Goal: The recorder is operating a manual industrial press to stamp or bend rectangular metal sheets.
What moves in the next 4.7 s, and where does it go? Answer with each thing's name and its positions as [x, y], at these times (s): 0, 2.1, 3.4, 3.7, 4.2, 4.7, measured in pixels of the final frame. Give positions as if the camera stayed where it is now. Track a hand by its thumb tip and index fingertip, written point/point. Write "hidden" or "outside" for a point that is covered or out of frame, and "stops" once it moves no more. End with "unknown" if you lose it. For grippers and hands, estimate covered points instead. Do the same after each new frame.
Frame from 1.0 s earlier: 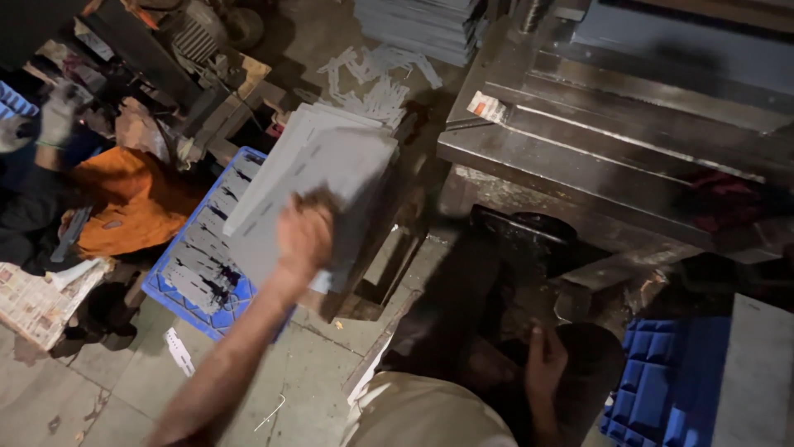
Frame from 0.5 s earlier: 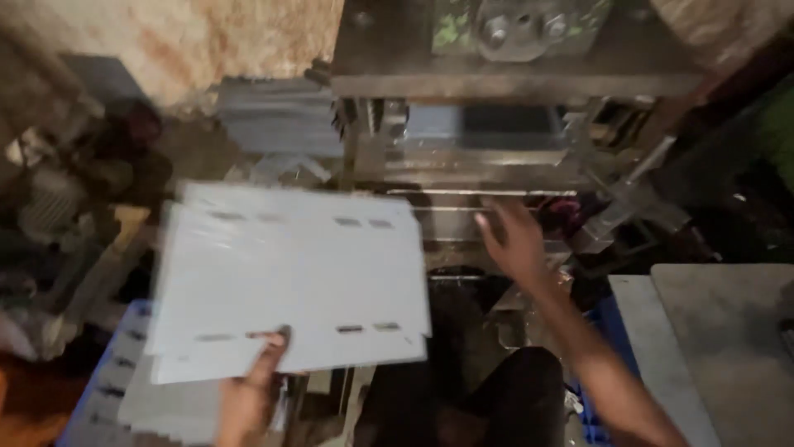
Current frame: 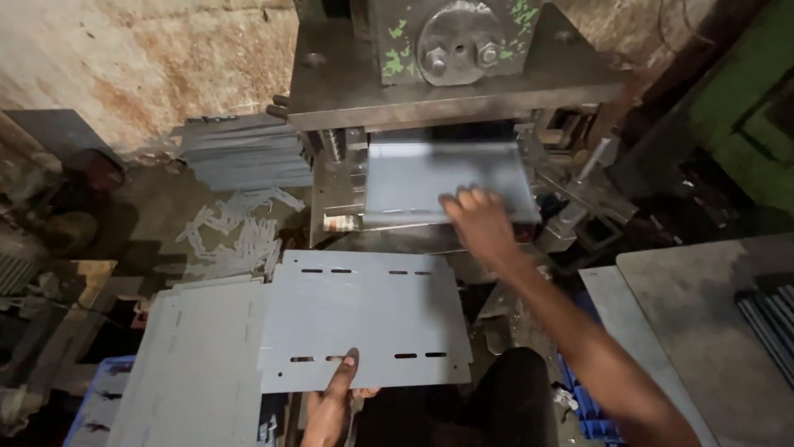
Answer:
gray slotted metal sheet: [447, 183] [604, 349] [742, 394] [756, 373] [726, 376] [726, 376]
gray slotted metal sheet: [363, 320] hidden hidden [430, 146] [430, 146] [454, 214]
gray slotted metal sheet: [198, 366] [198, 366] hidden hidden [376, 337] [399, 271]
right hand: [455, 222]/[443, 199] [620, 418]/[631, 429] [721, 404]/[716, 384] [653, 359]/[677, 348] [452, 212]/[464, 189] [476, 258]/[463, 236]

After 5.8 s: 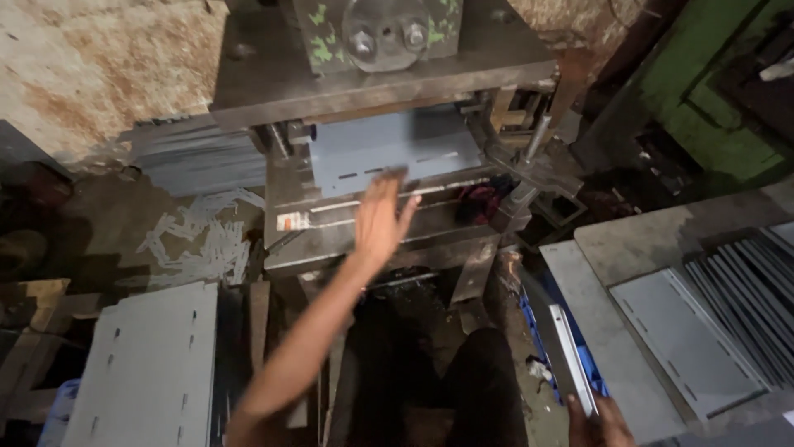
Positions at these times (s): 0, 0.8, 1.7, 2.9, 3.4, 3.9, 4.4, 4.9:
gray slotted metal sheet: [558, 338] [554, 346] [604, 340] [685, 335] [657, 321] stops
gray slotted metal sheet: [395, 149] [388, 131] hidden [376, 128] [376, 128] [402, 195] [558, 321] [540, 338]
gray slotted metal sheet: [146, 369] [146, 369] hidden hidden hidden [265, 302] [343, 152] [344, 129]
left hand: [409, 189]/[396, 174] [385, 149]/[383, 141] unknown
right hand: [573, 396]/[587, 390] [568, 402]/[582, 397] [606, 398]/[611, 375] [641, 354]/[655, 341] [402, 204]/[412, 178] [415, 233]/[400, 211] [576, 373]/[586, 361] [555, 390]/[570, 385]

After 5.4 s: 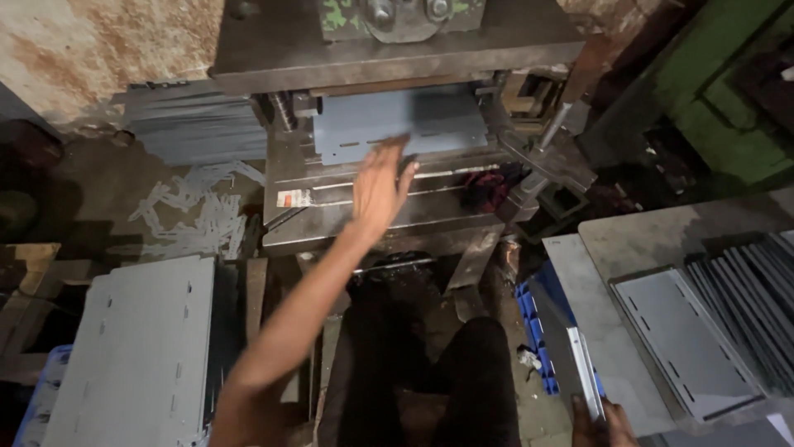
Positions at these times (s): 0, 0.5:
left hand: [411, 158]/[398, 137] [390, 133]/[393, 114]

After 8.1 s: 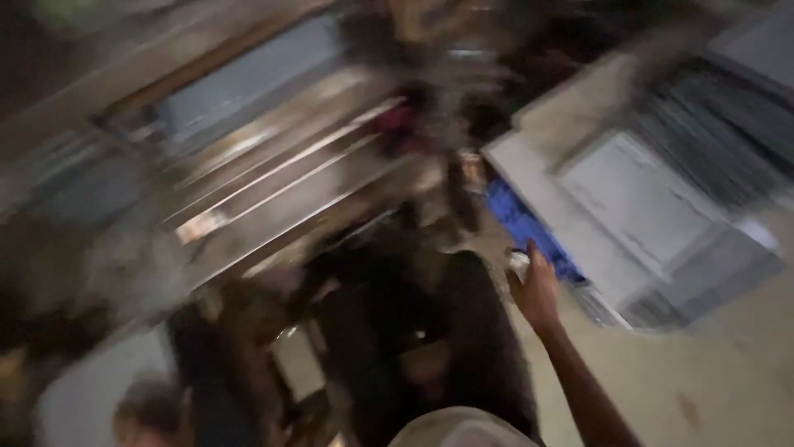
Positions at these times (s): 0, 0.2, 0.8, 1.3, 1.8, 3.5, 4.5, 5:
gray slotted metal sheet: [248, 81] [248, 81] [248, 81] [248, 81] [248, 81] [248, 81] [244, 95] [503, 193]
gray slotted metal sheet: [105, 391] [105, 391] [105, 391] [105, 391] [105, 391] outside [204, 284] [264, 192]
left hand: [180, 414]/[138, 404] [109, 415]/[20, 444] [177, 427]/[113, 440] [150, 446]/outside outside outside unknown
right hand: [512, 270]/[534, 241] [435, 301]/[444, 270] [424, 320]/[424, 297] [420, 321]/[420, 302] [415, 320]/[417, 307] [413, 324]/[414, 309] [253, 143]/[240, 109] [517, 270]/[528, 268]

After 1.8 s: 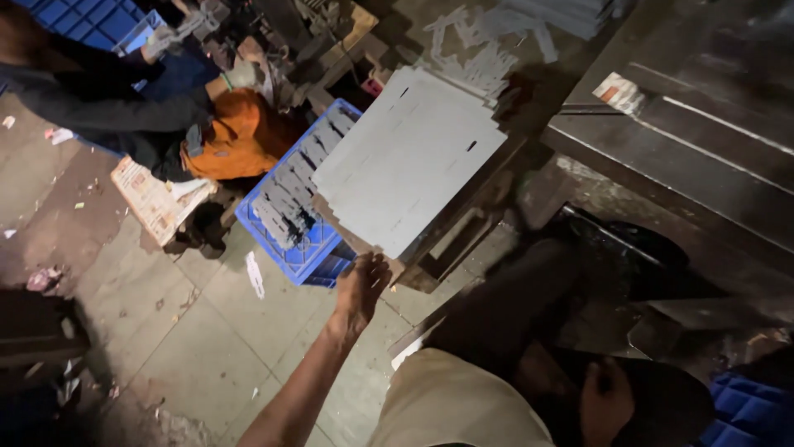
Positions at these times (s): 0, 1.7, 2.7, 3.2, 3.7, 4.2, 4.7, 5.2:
gray slotted metal sheet: [407, 159] [390, 159] [594, 167] [756, 174] outside outside outside outside
left hand: [363, 254]/[370, 256] [397, 203]/[401, 179] unknown
right hand: [595, 366]/[608, 363] [594, 367]/[608, 361] outside outside outside outside outside outside

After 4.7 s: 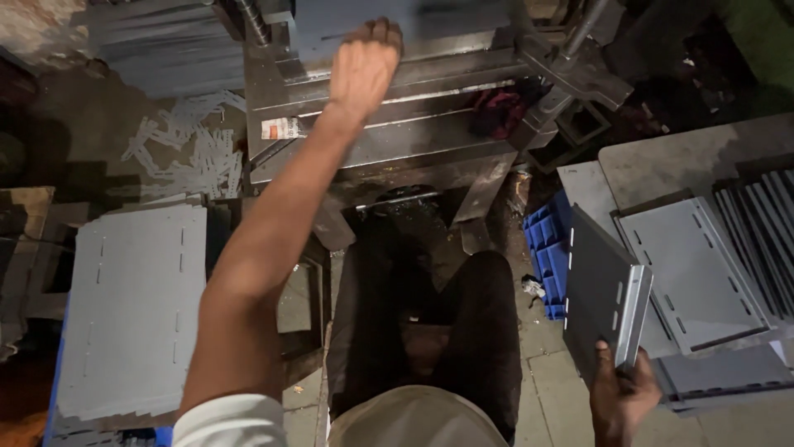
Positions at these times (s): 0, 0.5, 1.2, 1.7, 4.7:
gray slotted metal sheet: [604, 298] [600, 300] [569, 310] [559, 304] [682, 266]
gray slotted metal sheet: [399, 22] [391, 22] [385, 16] [381, 13] [387, 46]
gray slotted metal sheet: [134, 310] [134, 310] [134, 310] [134, 310] [254, 262]
left hand: [378, 52]/[383, 31] [385, 39]/[378, 36] [401, 86]/[380, 41] [401, 84]/[383, 45] [216, 350]/[201, 331]
right hand: [603, 345]/[613, 346] [599, 350]/[611, 351] [577, 346]/[596, 342] [566, 344]/[586, 344] [388, 94]/[375, 67]

